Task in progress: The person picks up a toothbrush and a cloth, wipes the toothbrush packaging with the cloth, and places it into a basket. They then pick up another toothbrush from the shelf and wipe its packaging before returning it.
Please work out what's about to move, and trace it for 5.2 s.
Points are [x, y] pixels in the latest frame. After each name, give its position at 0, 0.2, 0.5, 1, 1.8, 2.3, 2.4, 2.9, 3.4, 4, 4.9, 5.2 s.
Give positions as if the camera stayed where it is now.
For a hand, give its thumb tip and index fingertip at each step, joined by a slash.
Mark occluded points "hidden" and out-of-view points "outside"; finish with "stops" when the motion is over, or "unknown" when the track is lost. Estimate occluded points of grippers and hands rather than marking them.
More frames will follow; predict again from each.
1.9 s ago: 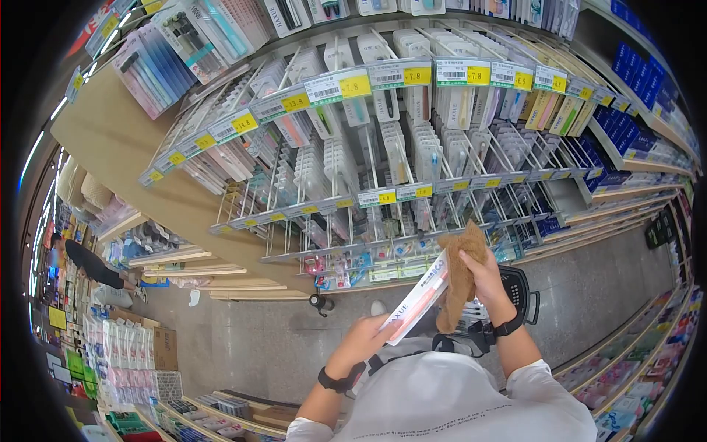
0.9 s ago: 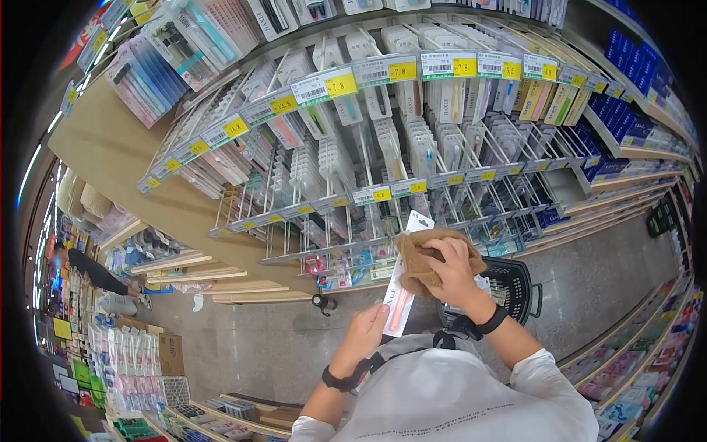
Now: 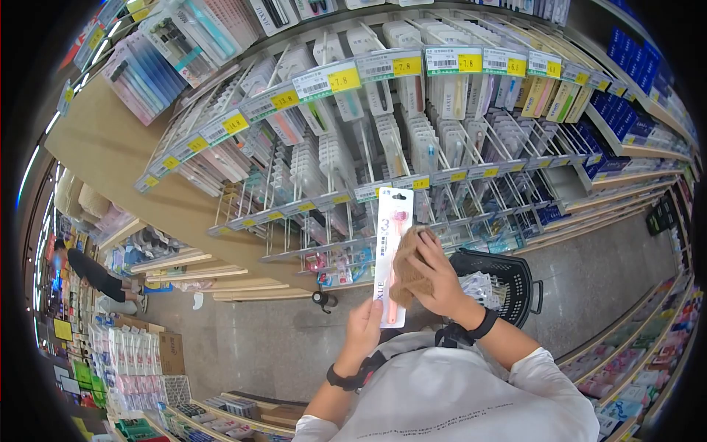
pink toothbrush in white pack: [392, 259] [374, 250] [357, 241] [355, 279] [341, 292] [339, 285] [345, 288] [400, 304] [392, 287] [386, 280] [414, 269] [418, 277]
brown cloth: [412, 267] [410, 277] [397, 308] [404, 292] [416, 300] [427, 283] [432, 271] [414, 274] [419, 278] [402, 278] [433, 260] [440, 253]
left hand: [377, 301]/[388, 303] [374, 298]/[385, 297] [372, 294]/[373, 279] [380, 308]/[379, 291] [336, 295]/[347, 292] [345, 293]/[346, 288] [350, 297]/[350, 291] [400, 311]/[401, 301] [395, 301]/[396, 291] [387, 289]/[388, 281] [410, 301]/[401, 281] [403, 307]/[400, 280]
right hand: [409, 293]/[401, 261] [404, 302]/[393, 268] [407, 322]/[386, 295] [406, 306]/[394, 275] [414, 301]/[410, 281] [426, 276]/[429, 264] [435, 262]/[441, 251] [418, 290]/[416, 271] [414, 305]/[404, 283] [411, 307]/[407, 276] [422, 268]/[420, 259] [440, 250]/[436, 241]

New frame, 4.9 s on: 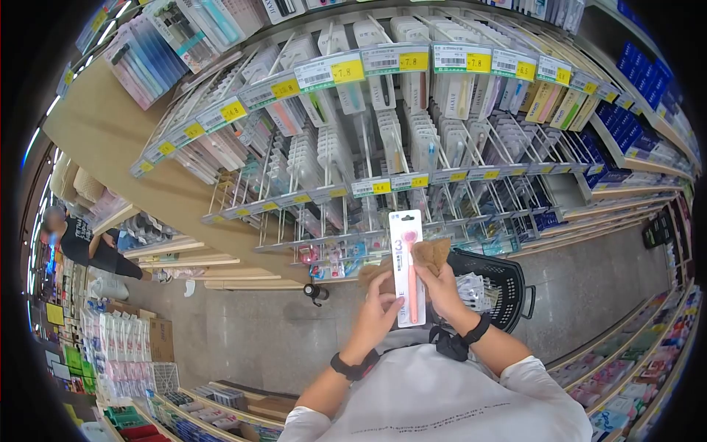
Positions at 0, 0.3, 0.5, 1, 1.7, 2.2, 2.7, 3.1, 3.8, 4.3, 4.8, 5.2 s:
pink toothbrush in white pack: [408, 269] [412, 276] [409, 285] [398, 273] [370, 273] [368, 276] [383, 298] [384, 308] [341, 286] [305, 272] [281, 261] [283, 255]
brown cloth: [428, 260] [440, 252] [449, 240] [443, 267] [415, 245] [343, 278] [318, 302] [336, 315] [423, 284] [342, 219] [316, 211] [322, 211]
left hand: [402, 301]/[394, 280] [395, 306]/[394, 278] [382, 308]/[390, 283] [368, 300]/[363, 284] [330, 283]/[334, 278] [370, 288]/[367, 285] [381, 307]/[379, 302] [380, 318]/[377, 312] [307, 295]/[311, 288] [286, 296]/[298, 285] [281, 294]/[279, 285] [279, 287]/[278, 278]
right hand: [416, 267]/[414, 258] [436, 250]/[431, 241] [446, 247]/[441, 236] [446, 245]/[444, 237] [467, 244]/[460, 236] [397, 308]/[390, 274] [385, 305]/[384, 293] [391, 317]/[393, 299] [447, 276]/[450, 267] [415, 235]/[417, 225] [381, 210]/[398, 202] [391, 208]/[408, 207]

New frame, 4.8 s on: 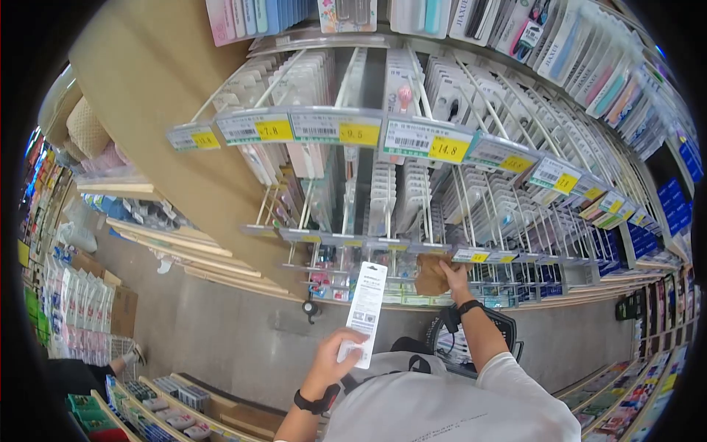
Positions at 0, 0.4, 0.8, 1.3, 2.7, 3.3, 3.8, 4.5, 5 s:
pink toothbrush in white pack: [363, 314] [366, 307] [410, 315] [449, 321] [416, 217] [411, 209] [417, 170] [411, 126] [406, 124]
brown cloth: [432, 275] [434, 274] [448, 276] stops
left hand: [359, 351]/[360, 343] [358, 343]/[362, 335] [380, 353]/[387, 343] [384, 355]/[396, 339] [385, 273]/[383, 268] [383, 271]/[379, 266] [388, 250]/[381, 224] [391, 216]/[384, 183] [389, 211]/[385, 179]
right hand: [439, 261]/[451, 255] [448, 261]/[457, 262] [448, 295]/[452, 289] [427, 336]/[423, 310] [401, 284]/[401, 262] [400, 281]/[402, 259] [405, 247]/[413, 216] [401, 213]/[420, 170] [405, 210]/[421, 171]

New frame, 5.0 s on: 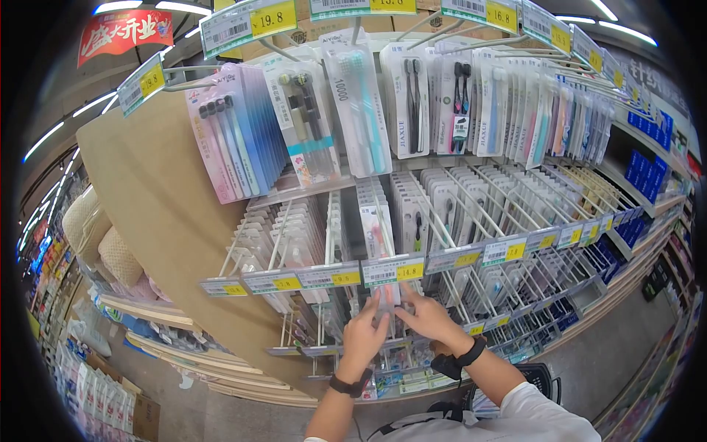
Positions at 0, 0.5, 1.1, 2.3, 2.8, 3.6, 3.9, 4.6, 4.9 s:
left hand: [387, 317]/[377, 293] [399, 333]/[392, 310] [414, 377]/[415, 369] [517, 427]/[519, 426] [472, 430]/[473, 429] [493, 399]/[495, 399] [496, 395]/[499, 393] [492, 396]/[494, 392] [494, 394]/[492, 388]
right hand: [399, 313]/[404, 278] [404, 328]/[406, 297] [478, 353]/[479, 339] [615, 429]/[623, 415] [618, 419]/[624, 407] [548, 406]/[548, 402] [531, 419]/[531, 416] [519, 416]/[521, 416] [519, 416]/[521, 416]

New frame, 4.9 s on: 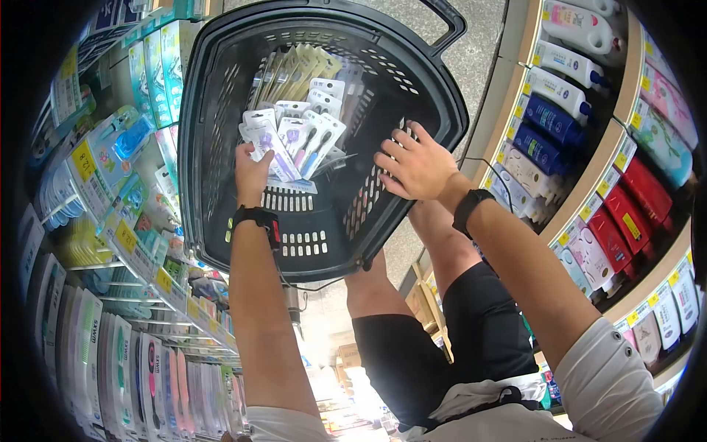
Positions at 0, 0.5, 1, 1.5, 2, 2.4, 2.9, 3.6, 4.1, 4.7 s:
pink toothbrush in white pack: hidden hidden [309, 150] [306, 151] [312, 150] [310, 153] [307, 152] [262, 237] [317, 431] outside
purple toothbrush in white pack: [271, 149] [271, 144] [327, 153] [329, 157] [331, 154] [331, 160] [324, 171] [324, 171] hidden hidden
left hand: [271, 152]/[253, 147] [282, 141]/[250, 134] [315, 166]/[298, 160] [324, 173]/[310, 162] [322, 172]/[312, 152] [336, 174]/[315, 154] [302, 165]/[294, 156] [269, 236]/[258, 238] [324, 428]/[317, 435] outside
right hand: [383, 176]/[387, 160] [386, 176]/[387, 162] [388, 175]/[385, 161] [392, 176]/[390, 161] [390, 176]/[389, 160] [390, 177]/[387, 160] [391, 176]/[388, 161] [393, 181]/[385, 164] [580, 328]/[616, 332] [558, 394]/[572, 417]

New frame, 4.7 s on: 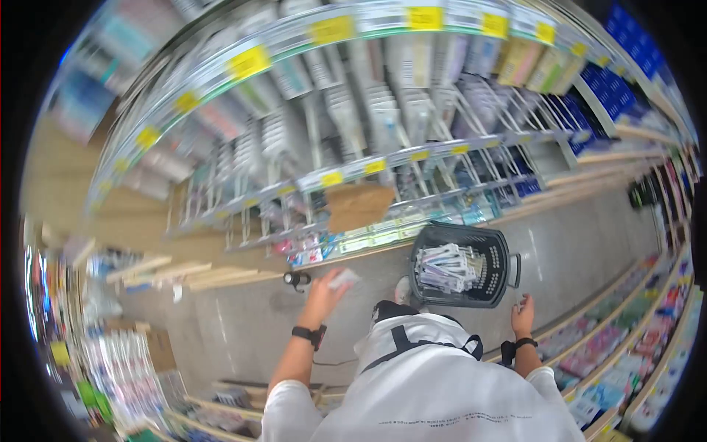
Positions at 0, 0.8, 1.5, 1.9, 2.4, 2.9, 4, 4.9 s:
pink toothbrush in white pack: [342, 280] [253, 291] [246, 301] [257, 301] [268, 304] [265, 278] [259, 268] [269, 264]
left hand: [351, 285]/[345, 272] [248, 296]/[235, 273] [231, 299]/[221, 263] [242, 292]/[242, 281] [240, 301]/[248, 287] [256, 296]/[255, 269] [229, 287]/[219, 255] [248, 271]/[247, 258]
right hand: [515, 308]/[524, 295] [469, 316]/[475, 307] [268, 325]/[268, 311] [290, 329]/[287, 302] [310, 330]/[306, 299] [303, 308]/[309, 279] [302, 282]/[306, 267] [306, 288]/[310, 271]

